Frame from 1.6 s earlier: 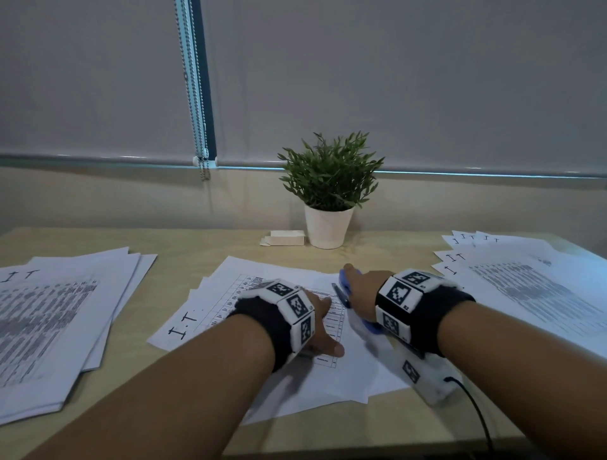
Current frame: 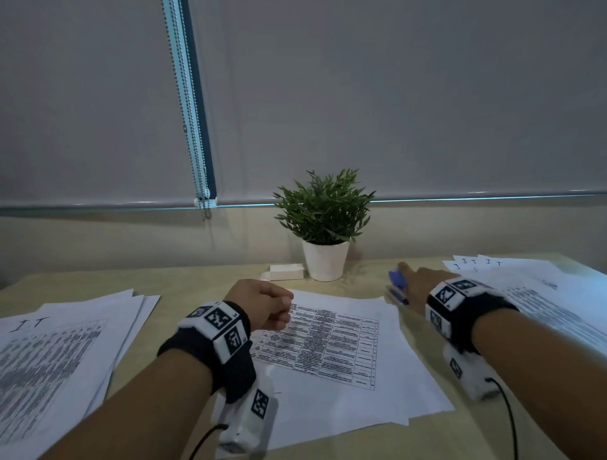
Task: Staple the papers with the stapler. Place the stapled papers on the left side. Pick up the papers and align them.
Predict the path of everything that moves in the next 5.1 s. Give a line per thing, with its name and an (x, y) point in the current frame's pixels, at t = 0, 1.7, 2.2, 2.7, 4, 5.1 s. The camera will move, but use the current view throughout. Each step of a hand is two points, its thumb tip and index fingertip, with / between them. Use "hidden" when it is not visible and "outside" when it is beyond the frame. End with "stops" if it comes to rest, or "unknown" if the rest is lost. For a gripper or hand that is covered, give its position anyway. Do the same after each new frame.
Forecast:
set of printed sheets marked I.T.: (327, 356) (327, 356) (321, 361) (311, 369) (302, 279) (310, 254)

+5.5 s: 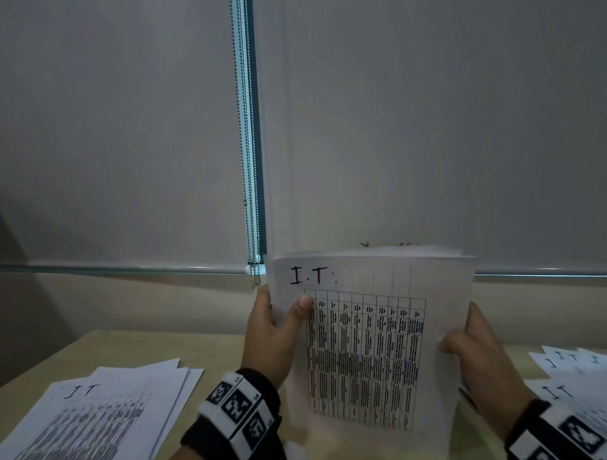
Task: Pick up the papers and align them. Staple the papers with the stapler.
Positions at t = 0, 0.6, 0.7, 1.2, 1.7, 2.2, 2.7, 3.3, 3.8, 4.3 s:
blue stapler: (477, 402) (477, 402) (477, 402) (477, 402) (477, 402) (477, 402) (477, 402) (476, 395) outside hidden
set of printed sheets marked I.T.: (368, 353) (367, 343) (373, 343) (383, 348) (380, 353) (383, 345) (383, 351) (361, 349) (402, 357) (490, 418)
left hand: (314, 297)/(298, 281) (313, 293)/(316, 281) (316, 290)/(319, 280) (321, 287)/(322, 275) (318, 288)/(315, 278) (317, 288)/(318, 280) (314, 284)/(319, 279) (301, 285)/(308, 281) (361, 293)/(359, 302) (466, 374)/(482, 387)
right hand: (438, 340)/(425, 312) (429, 326)/(423, 304) (427, 312)/(428, 296) (461, 318)/(442, 294) (445, 302)/(447, 299) (450, 292)/(449, 293) (450, 302)/(446, 303) (465, 364)/(479, 350) (603, 172)/(589, 164) outside

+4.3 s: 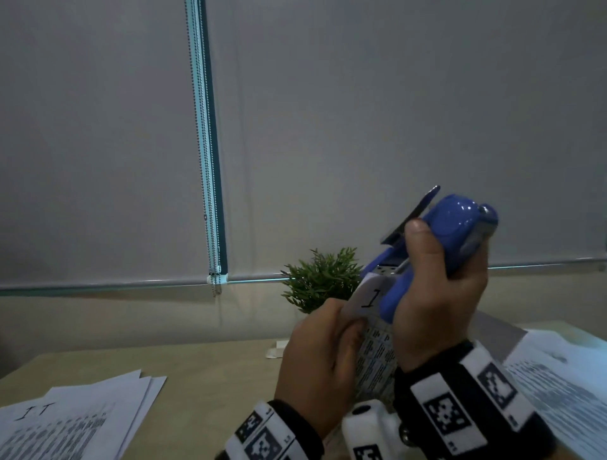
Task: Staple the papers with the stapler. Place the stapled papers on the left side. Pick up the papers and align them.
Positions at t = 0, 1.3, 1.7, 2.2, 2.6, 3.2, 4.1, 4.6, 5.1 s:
blue stapler: (441, 242) hidden hidden hidden (450, 396) stops
set of printed sheets marked I.T.: (377, 351) hidden hidden hidden outside stops
set of printed sheets marked I.T.: (564, 398) (564, 398) (564, 398) (564, 398) (564, 398) (519, 351) (435, 263) (315, 292) (302, 415)

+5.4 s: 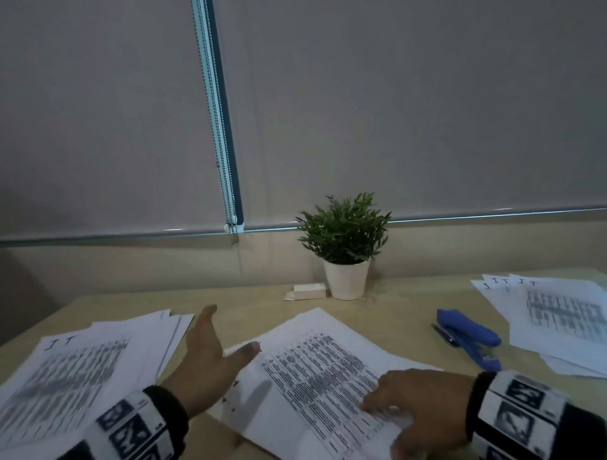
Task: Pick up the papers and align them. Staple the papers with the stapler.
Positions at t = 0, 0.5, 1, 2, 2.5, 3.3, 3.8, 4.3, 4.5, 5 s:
blue stapler: (467, 337) (467, 337) (444, 325) (357, 358) (360, 360) (347, 352) (336, 348) (324, 336) (345, 311) (441, 379)
set of printed sheets marked I.T.: (322, 384) (324, 373) (334, 384) (362, 427) (361, 422) (364, 433) (370, 427) (367, 427) (369, 424) (375, 416)
left hand: (260, 341)/(220, 303) (295, 388)/(286, 351) (299, 408)/(291, 363) (307, 443)/(327, 379) outside/(320, 360) (328, 447)/(324, 354) (336, 445)/(320, 358) (335, 448)/(319, 356) (336, 445)/(320, 354) (391, 409)/(343, 342)
right hand: (385, 442)/(352, 401) (408, 370)/(420, 357) (425, 335)/(428, 317) (330, 345)/(332, 305) (335, 342)/(344, 315) (331, 339)/(331, 314) (317, 333)/(321, 314) (311, 324)/(316, 307) (332, 297)/(337, 285) (424, 356)/(435, 356)

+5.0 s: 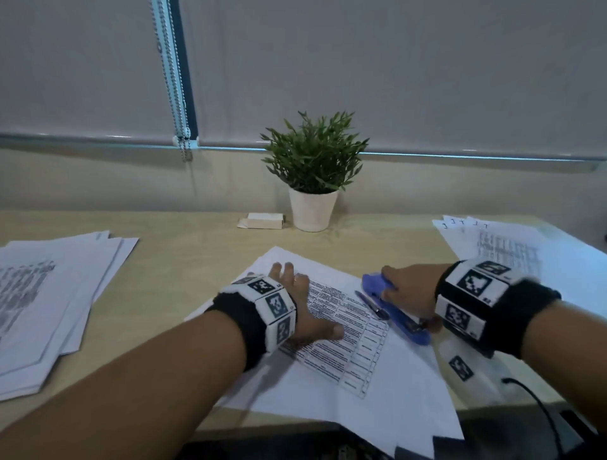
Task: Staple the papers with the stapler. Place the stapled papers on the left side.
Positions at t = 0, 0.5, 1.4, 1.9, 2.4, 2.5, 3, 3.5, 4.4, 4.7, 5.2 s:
blue stapler: (392, 306) (394, 300) (399, 300) (411, 298) (404, 301) (403, 301) (404, 286) hidden hidden hidden hidden
set of printed sheets marked I.T.: (327, 337) (319, 333) (315, 338) (331, 339) (327, 341) (325, 339) (303, 344) (292, 334) (294, 284) (308, 205) (286, 219)
left hand: (345, 333)/(304, 271) (398, 388)/(390, 319) (410, 391)/(389, 308) (385, 377)/(381, 321) (308, 354)/(291, 307) (290, 350)/(280, 303) (252, 348)/(238, 292) (214, 309)/(162, 301) (211, 274)/(188, 254) (235, 223)/(221, 233) (200, 143)/(212, 154)
right hand: (383, 286)/(392, 287) (387, 282)/(395, 280) (398, 290)/(407, 291) (410, 283)/(421, 286) (401, 285)/(408, 293) (398, 286)/(408, 283) (407, 279)/(414, 279) (331, 279)/(359, 277) (308, 268)/(320, 241) (344, 216)/(340, 180) (322, 200)/(354, 177)

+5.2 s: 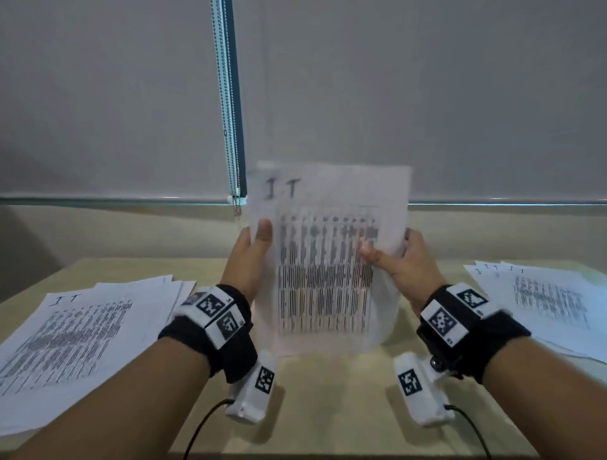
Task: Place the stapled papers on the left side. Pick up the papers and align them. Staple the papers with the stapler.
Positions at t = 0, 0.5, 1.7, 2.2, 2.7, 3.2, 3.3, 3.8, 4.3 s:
blue stapler: hidden hidden (497, 154) (513, 103) (480, 116) (426, 208) (417, 248) (393, 310) (373, 307)
set of printed sheets marked I.T.: (327, 264) (323, 259) (344, 249) (415, 253) (409, 267) (238, 266) (195, 285) (127, 333) (117, 333)
left hand: (267, 208)/(268, 213) (275, 234)/(276, 233) (290, 224)/(294, 221) (384, 245)/(378, 254) (382, 261)/(380, 263) (174, 245)/(176, 243) (131, 266)/(125, 258) (94, 311)/(84, 300) (365, 321)/(369, 299)
right hand: (358, 248)/(384, 228) (372, 252)/(374, 237) (483, 150)/(521, 136) (493, 88)/(532, 64) (461, 100)/(479, 95) (408, 187)/(413, 204) (398, 229)/(409, 250) (368, 299)/(379, 308) (343, 287)/(351, 295)

